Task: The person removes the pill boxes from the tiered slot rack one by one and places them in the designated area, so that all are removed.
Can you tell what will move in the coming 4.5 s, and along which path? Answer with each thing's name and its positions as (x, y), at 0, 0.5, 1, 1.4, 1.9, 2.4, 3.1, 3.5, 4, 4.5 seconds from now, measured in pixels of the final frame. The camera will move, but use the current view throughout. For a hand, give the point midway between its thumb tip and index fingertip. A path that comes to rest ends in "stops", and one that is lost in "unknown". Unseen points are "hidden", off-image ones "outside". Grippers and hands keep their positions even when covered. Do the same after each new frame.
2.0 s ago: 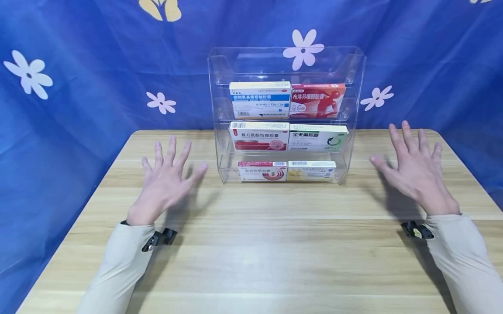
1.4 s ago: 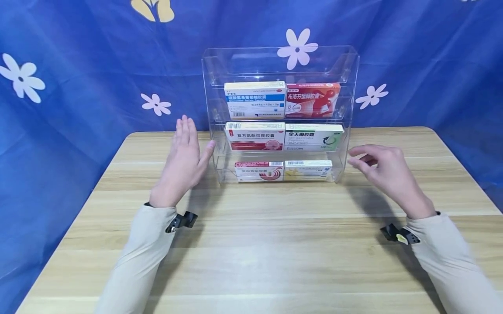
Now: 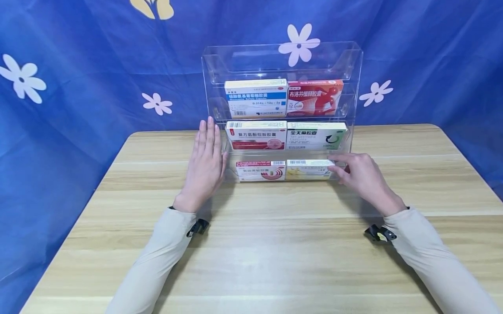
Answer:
yellow and white pill box: (310, 170) (311, 167) (312, 164) (314, 158) (315, 163) (315, 181) (314, 201) (313, 194) (309, 192) (305, 194)
left hand: (207, 139) (213, 141) (213, 141) (214, 142) (217, 143) stops
right hand: (317, 163) (317, 160) (321, 155) (326, 150) (326, 155) (325, 174) (320, 188) (329, 180) (327, 176) (327, 182)

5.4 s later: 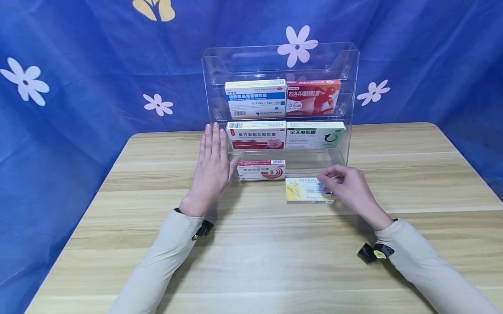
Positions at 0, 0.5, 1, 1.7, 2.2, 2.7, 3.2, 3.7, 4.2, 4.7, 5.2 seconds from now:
white pill box with red swirl: (262, 170) (262, 170) (262, 170) (262, 170) (262, 170) (261, 171) (261, 168) (262, 165) (261, 163) (258, 169) (260, 187)
right hand: (307, 178) (301, 177) (294, 174) (279, 165) (270, 165) (269, 165) (268, 163) (269, 159) (269, 158) (268, 163) (269, 179)

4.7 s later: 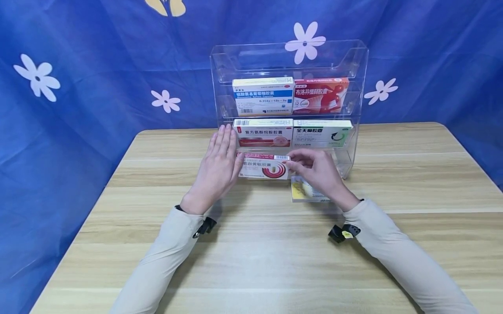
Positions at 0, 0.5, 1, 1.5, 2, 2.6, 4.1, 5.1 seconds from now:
white pill box with red swirl: (264, 167) (266, 185) (268, 187) stops
left hand: (225, 142) (225, 142) (225, 142) (225, 142) (226, 142) (219, 137) (210, 149) (209, 149)
right hand: (274, 161) (274, 177) (276, 176) (275, 177) (276, 176) (280, 175) (285, 170) (338, 124)

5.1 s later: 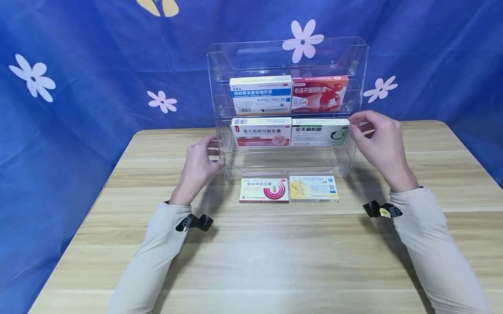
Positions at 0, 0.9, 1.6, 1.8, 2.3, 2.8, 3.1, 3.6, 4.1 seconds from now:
green and white pill box: (320, 133) (320, 133) (320, 129) (322, 128) (334, 123) (333, 181) (328, 204) (322, 211) (317, 208)
right hand: (337, 123) (331, 122) (332, 119) (334, 116) (351, 115) (345, 169) (335, 190) (327, 196) (323, 196)

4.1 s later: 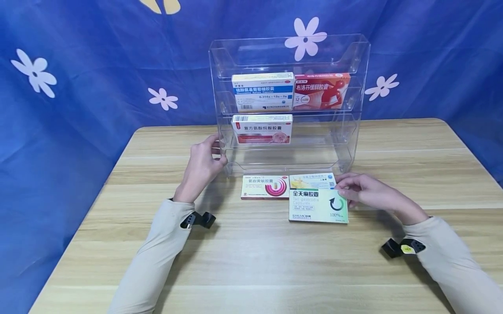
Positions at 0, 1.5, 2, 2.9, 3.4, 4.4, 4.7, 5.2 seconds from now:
left hand: (209, 147) (209, 147) (209, 147) (210, 150) (208, 141) (205, 135) (203, 140) (202, 139)
right hand: (324, 194) (327, 195) (330, 195) (334, 187) (330, 177) (318, 171) (302, 156) (276, 123)

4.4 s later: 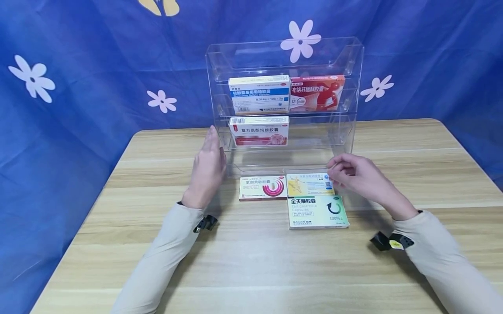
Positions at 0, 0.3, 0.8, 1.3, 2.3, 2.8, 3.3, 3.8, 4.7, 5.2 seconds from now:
white pill box with red band: (259, 132) (259, 132) (259, 131) (257, 123) (281, 170) (276, 190) (259, 206) (260, 215) stops
right hand: (315, 171) (299, 157) (273, 125) (271, 118) (297, 162) (290, 178) (271, 193) (269, 199) (257, 214) (257, 213)

